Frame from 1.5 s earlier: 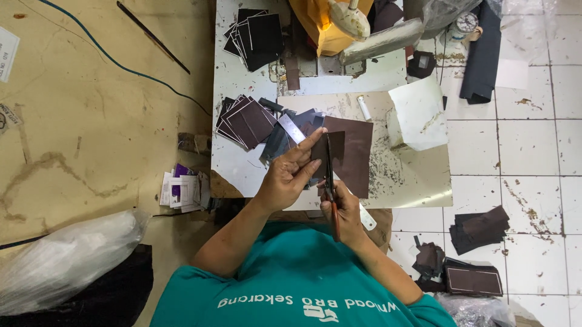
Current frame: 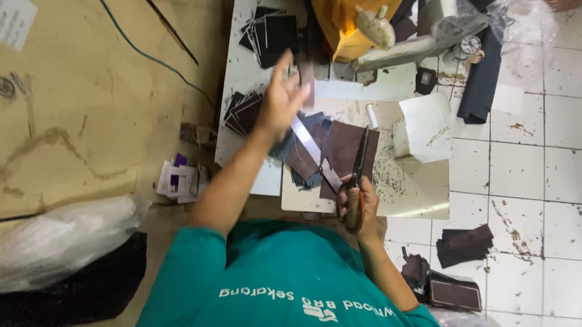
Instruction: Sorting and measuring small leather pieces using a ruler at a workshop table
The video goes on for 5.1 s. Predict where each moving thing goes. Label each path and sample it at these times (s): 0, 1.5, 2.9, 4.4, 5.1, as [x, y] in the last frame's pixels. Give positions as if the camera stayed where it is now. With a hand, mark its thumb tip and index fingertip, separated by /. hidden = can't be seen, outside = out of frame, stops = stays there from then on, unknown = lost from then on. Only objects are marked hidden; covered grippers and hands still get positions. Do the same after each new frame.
orange-handled scissors: [357, 182] [364, 163] [374, 154] stops
steel ruler: [325, 167] [325, 167] [372, 185] [373, 178] [373, 174]
small brown leather piece: [305, 158] [312, 138] [310, 140] [319, 138] [315, 134]
left hand: [306, 88]/[287, 51] [298, 133]/[297, 116] [261, 133]/[292, 135] [261, 139]/[300, 140] [279, 141]/[304, 139]
right hand: [354, 187]/[343, 183] [345, 169]/[361, 159] [373, 183]/[377, 193] [367, 173]/[374, 184] [372, 170]/[376, 181]

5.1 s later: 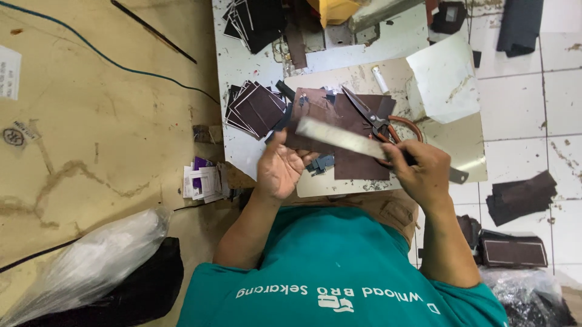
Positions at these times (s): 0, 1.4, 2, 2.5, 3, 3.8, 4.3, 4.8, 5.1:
orange-handled scissors: [379, 124] [379, 124] [379, 124] [379, 124] [376, 124] [413, 140] [411, 144] [404, 124] [403, 130]
steel ruler: [380, 151] [341, 143] stops
small brown leather piece: [312, 118] [350, 138] [343, 140] [310, 147] [290, 133] [318, 116] [312, 127] stops
small dark leather scrap: [386, 106] [386, 106] [386, 106] [386, 106] [386, 106] [386, 106] [388, 107] [367, 130] [373, 163]
left hand: [274, 133]/[300, 126] [344, 172]/[330, 131] [319, 148]/[321, 138] [298, 145]/[297, 131] [275, 139]/[271, 124] [330, 129]/[324, 103] [384, 118]/[378, 117] [358, 131]/[362, 132] [364, 168]/[369, 164]
right hand: [382, 145]/[389, 155] [347, 132]/[342, 134] [351, 131]/[351, 117] [349, 147]/[349, 128] [376, 139]/[386, 117] [412, 156]/[430, 141] [405, 158]/[425, 144] [397, 148]/[403, 132] [378, 163]/[375, 152]

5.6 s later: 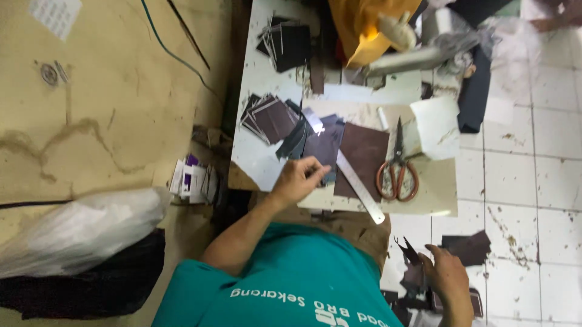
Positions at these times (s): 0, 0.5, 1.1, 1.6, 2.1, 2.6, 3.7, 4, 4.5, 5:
steel ruler: [345, 165] [345, 165] [338, 159] [363, 139] stops
small brown leather piece: [323, 144] [323, 144] [322, 149] [298, 122] [319, 129] [319, 129] [322, 127] [331, 126] [333, 127] [286, 100]
large brown leather sheet: [362, 162] [362, 162] [362, 162] [362, 162] [362, 162] [362, 162] [363, 148] [362, 147] [367, 151] [357, 140]
pile of blue-grey leather pieces: [309, 143] [309, 143] [309, 143] [309, 143] [309, 143] [317, 149] [321, 149] [326, 147] [331, 151] [298, 128]
left hand: [328, 169]/[320, 178] [318, 159]/[320, 160] [318, 158]/[310, 145] [289, 127]/[288, 123] [290, 146]/[284, 133] [297, 144]/[289, 137] [316, 133]/[294, 128] [322, 140]/[305, 127] [333, 141]/[317, 123] [306, 119]/[268, 93]
right hand: [420, 255]/[426, 246] [401, 203]/[405, 195] [347, 186]/[354, 172] [372, 174]/[370, 167] [321, 176]/[333, 157] [308, 178]/[315, 159] [357, 172]/[358, 152] [350, 172]/[351, 151] [362, 169]/[363, 153] [340, 174]/[338, 151]

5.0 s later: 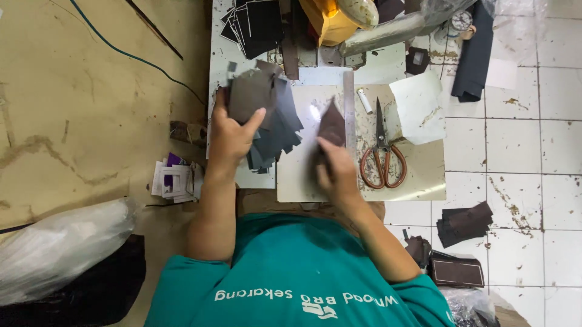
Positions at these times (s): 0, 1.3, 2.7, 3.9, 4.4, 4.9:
orange-handled scissors: [382, 148] [382, 148] [382, 148] [356, 141] [289, 56] [295, 48]
steel ruler: [349, 127] [349, 124] [310, 44] [301, 79] stops
small brown leather piece: [250, 94] [317, 128] hidden hidden hidden hidden
large brown leather sheet: [331, 132] [300, 153] stops
pile of blue-grey leather pieces: [268, 123] [309, 148] [300, 149] stops
left hand: [276, 112]/[234, 86] [303, 145]/[295, 111] [300, 120]/[296, 108] [285, 138]/[282, 128] [265, 134]/[258, 123] [237, 127]/[207, 120]
right hand: [322, 164]/[317, 142] [352, 160]/[355, 133] [308, 78]/[305, 49] [354, 161]/[362, 141] [302, 68]/[311, 43] [245, 94]/[252, 77]

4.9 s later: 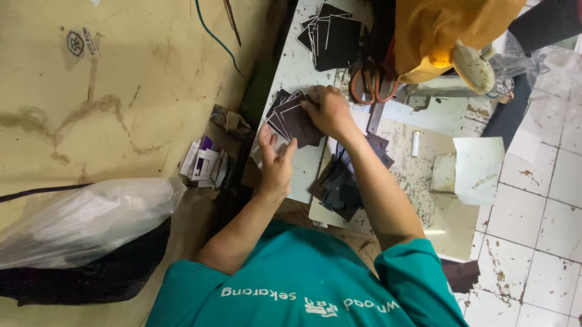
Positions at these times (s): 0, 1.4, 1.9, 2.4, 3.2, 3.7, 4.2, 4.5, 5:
stack of brown white-edged leather cards: [295, 119] [297, 125] [296, 117] [301, 128] [299, 132] [303, 132] [329, 134] [380, 159] [413, 192]
left hand: [294, 139]/[265, 124] [297, 146]/[270, 129] [292, 144]/[261, 126] [301, 135]/[283, 113] [302, 139]/[290, 116] [296, 136]/[286, 116] [301, 114]/[299, 101] [326, 49]/[298, 40] [343, 44]/[302, 35]
right hand: [303, 106]/[314, 91] [298, 130]/[305, 103] [297, 124]/[305, 100] [311, 139]/[311, 106] [313, 149]/[296, 115] [314, 141]/[320, 109] [338, 136]/[339, 118] [384, 163]/[388, 143] [417, 196]/[426, 179]

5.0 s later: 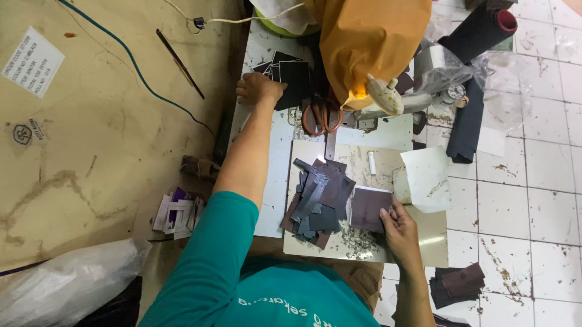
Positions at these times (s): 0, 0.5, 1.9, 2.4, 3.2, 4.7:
stack of brown white-edged leather cards: [370, 209] [372, 208] [438, 257] [438, 257] [438, 257] hidden
stack of black white-edged leather cards: [286, 80] [284, 80] [386, 209] [380, 221] stops
left hand: [287, 83]/[250, 81] [275, 86]/[269, 84] [379, 225]/[369, 168] [383, 230]/[371, 189] [366, 220]/[368, 208] [351, 199]/[356, 202]
right hand: [381, 210]/[387, 193] [380, 210]/[392, 194] [390, 220]/[400, 216] [366, 228]/[403, 201] [372, 223]/[390, 200] [391, 216]/[391, 209]

